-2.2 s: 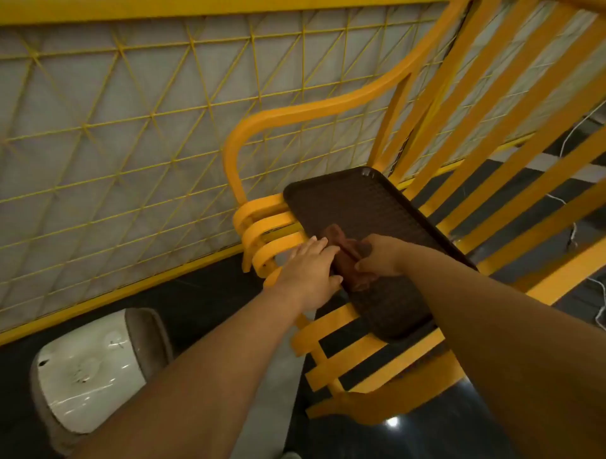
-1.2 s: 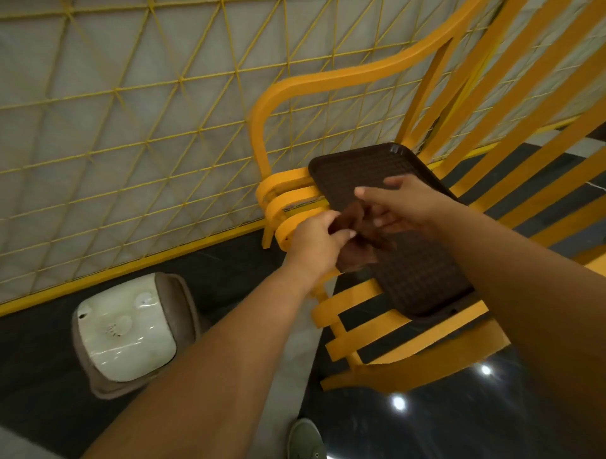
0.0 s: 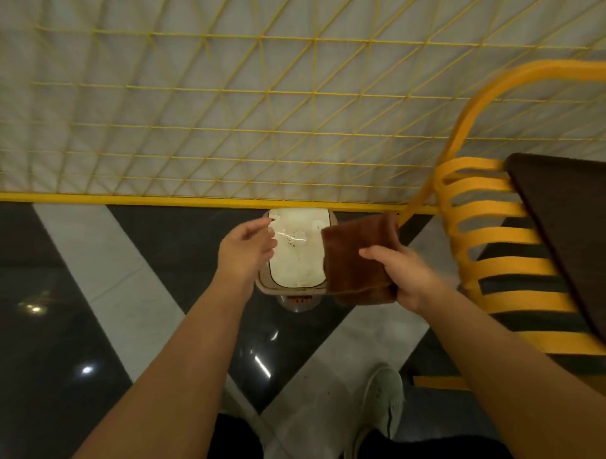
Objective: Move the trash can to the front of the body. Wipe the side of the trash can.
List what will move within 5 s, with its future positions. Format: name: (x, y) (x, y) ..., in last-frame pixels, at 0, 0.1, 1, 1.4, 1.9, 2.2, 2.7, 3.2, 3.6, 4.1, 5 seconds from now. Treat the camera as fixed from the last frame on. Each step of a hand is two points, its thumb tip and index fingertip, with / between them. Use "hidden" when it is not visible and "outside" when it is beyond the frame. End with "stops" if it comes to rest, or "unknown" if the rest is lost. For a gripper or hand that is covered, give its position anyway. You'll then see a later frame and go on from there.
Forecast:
brown rag: (360, 259) (375, 267) (378, 280) (367, 281) (364, 306) (355, 307) (340, 304) (335, 310) (331, 311) (326, 300) (331, 288)
beige trash can with white swing lid: (297, 252) (297, 252) (297, 252) (292, 271) (287, 277) (285, 273) (285, 272) (286, 271) stops
left hand: (273, 230)/(270, 220) (265, 248)/(262, 235) (313, 297)/(315, 300) (284, 318)/(285, 317) (270, 327)/(267, 320) (264, 321)/(262, 313) (263, 319)/(261, 306) (263, 319)/(261, 306) (264, 319)/(262, 306) (265, 315)/(262, 303) (266, 313)/(263, 301)
right hand: (358, 250)/(363, 240) (376, 259)/(386, 250) (379, 270)/(387, 268) (369, 271)/(375, 266) (367, 293)/(374, 286) (357, 291)/(367, 286) (340, 291)/(336, 293) (338, 297)/(331, 300) (337, 309)/(335, 304) (329, 294)/(329, 285) (333, 280)/(329, 277)

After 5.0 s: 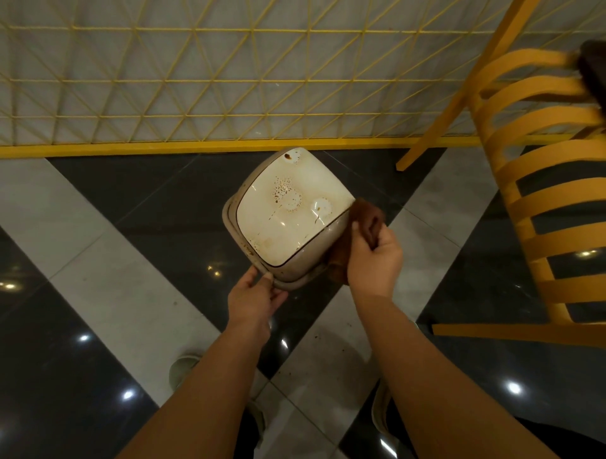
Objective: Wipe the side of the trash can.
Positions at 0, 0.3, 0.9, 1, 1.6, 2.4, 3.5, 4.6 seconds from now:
brown rag: (354, 237) (328, 279) (332, 295) (342, 290) (308, 287) (305, 299) (326, 281) (313, 287)
left hand: (270, 275)/(264, 261) (270, 276)/(264, 260) (270, 275)/(262, 261) (270, 274)/(262, 261) (269, 274)/(262, 259) (269, 274)/(263, 260) (257, 271)/(255, 269) (262, 278)/(254, 276)
right hand: (354, 227)/(351, 224) (331, 266)/(326, 267) (341, 278)/(340, 277) (357, 272)/(357, 267) (314, 270)/(332, 266) (318, 266)/(318, 278) (343, 251)/(336, 260) (325, 258)/(331, 265)

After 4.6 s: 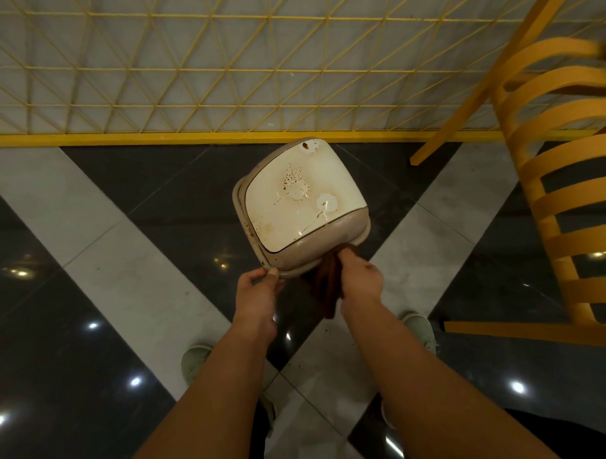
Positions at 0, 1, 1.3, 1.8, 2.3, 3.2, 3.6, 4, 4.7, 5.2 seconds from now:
brown rag: (328, 280) (353, 271) (354, 230) (337, 233) (349, 263) (354, 284) (347, 251) (334, 260) (364, 256) (336, 256)
beige trash can with white swing lid: (301, 206) (301, 208) (302, 208) (298, 207) (296, 205) (285, 203) (289, 202) (288, 202) (281, 202) (274, 202)
left hand: (277, 270)/(269, 268) (277, 273)/(273, 267) (275, 270)/(277, 270) (274, 270)/(273, 270) (276, 271)/(274, 270) (257, 263)/(257, 262) (277, 270)/(271, 266) (275, 270)/(271, 267) (256, 266)/(251, 265) (276, 262)/(274, 258)
right hand: (341, 252)/(347, 258) (366, 251)/(373, 243) (326, 243)/(330, 225) (309, 250)/(308, 234) (348, 249)/(352, 229) (356, 263)/(352, 249) (347, 242)/(349, 229) (327, 253)/(321, 245) (374, 228)/(372, 219) (341, 240)/(340, 230)

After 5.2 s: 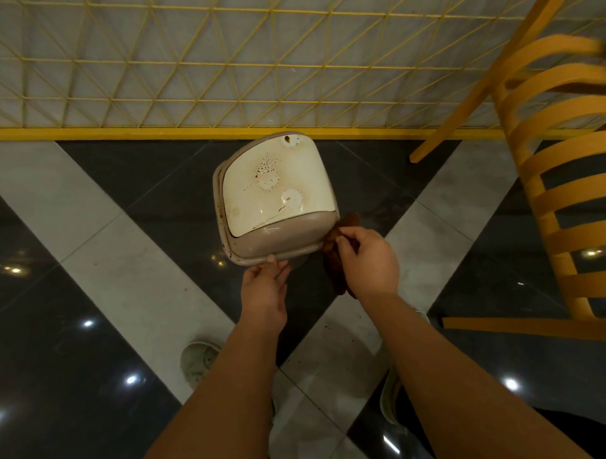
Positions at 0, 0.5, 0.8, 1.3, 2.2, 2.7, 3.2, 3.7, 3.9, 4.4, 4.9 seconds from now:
brown rag: (337, 252) (340, 243) (318, 261) (319, 273) (319, 271) (321, 271) (302, 304) (307, 262) (327, 245) (317, 290) (322, 240)
beige trash can with white swing lid: (276, 197) (275, 198) (277, 199) (262, 202) (268, 206) (274, 208) (270, 205) (268, 204) (268, 207) stops
left hand: (278, 257)/(275, 253) (277, 259)/(270, 250) (276, 261)/(273, 253) (280, 260)/(277, 257) (275, 263)/(265, 256) (273, 263)/(263, 256) (264, 261)/(261, 256) (264, 265)/(264, 260) (263, 267)/(260, 261) (236, 263)/(233, 259) (243, 265)/(239, 262)
right hand: (343, 235)/(342, 226) (338, 241)/(334, 235) (309, 255)/(303, 252) (330, 252)/(327, 248) (325, 238)/(327, 238) (329, 239)/(326, 240) (317, 275)/(319, 270) (298, 269)/(298, 258) (324, 237)/(320, 227) (331, 261)/(329, 248) (317, 239)/(313, 230)

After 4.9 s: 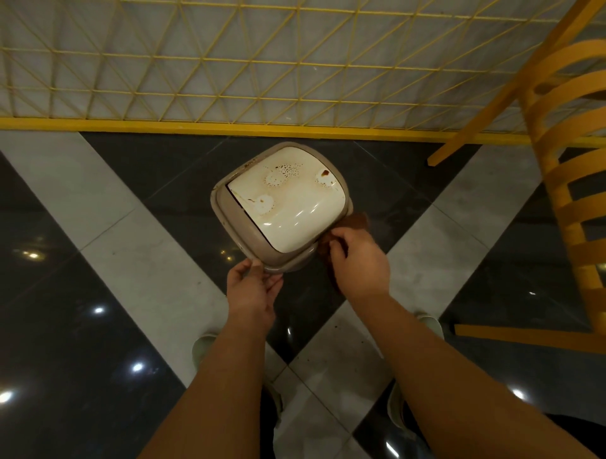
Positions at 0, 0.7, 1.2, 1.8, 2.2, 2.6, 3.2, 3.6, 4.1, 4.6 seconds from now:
brown rag: (339, 240) (347, 240) (316, 254) (306, 261) (352, 255) (306, 257) (357, 265) (337, 259) (356, 276) (323, 271)
beige trash can with white swing lid: (282, 205) (285, 207) (285, 205) (286, 204) (280, 206) (281, 205) (279, 212) (275, 210) stops
left hand: (260, 262)/(256, 258) (259, 261)/(257, 257) (265, 262)/(261, 258) (267, 265)/(264, 261) (249, 260)/(246, 256) (260, 267)/(255, 262) (242, 271)/(242, 266) (274, 263)/(270, 259) (264, 264)/(261, 261) (287, 265)/(280, 258)
right hand: (334, 239)/(331, 229) (345, 240)/(337, 231) (311, 264)/(303, 257) (303, 279)/(295, 268) (358, 236)/(354, 224) (293, 262)/(288, 255) (372, 236)/(369, 226) (339, 249)/(335, 240) (365, 246)/(360, 241) (324, 259)/(335, 250)

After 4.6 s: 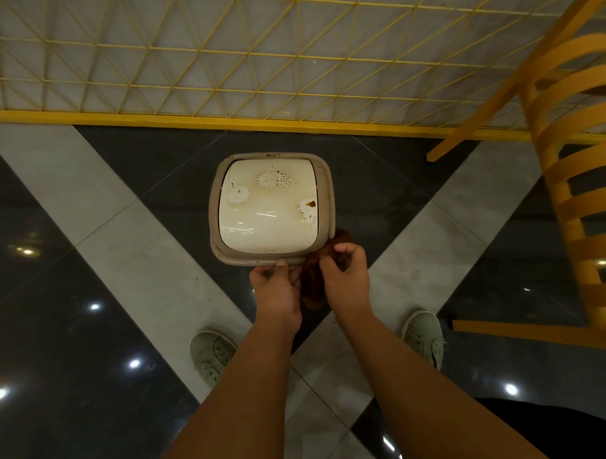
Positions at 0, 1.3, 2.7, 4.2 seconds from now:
brown rag: (322, 267) (334, 259) (317, 270) (408, 244)
beige trash can with white swing lid: (272, 208) (281, 211) (289, 214) (290, 207)
left hand: (286, 261)/(279, 254) (279, 262)/(270, 253) (256, 268)/(251, 260) (214, 226)/(203, 208)
right hand: (324, 255)/(334, 246) (340, 239)/(352, 231) (308, 271)/(312, 258) (401, 216)/(396, 208)

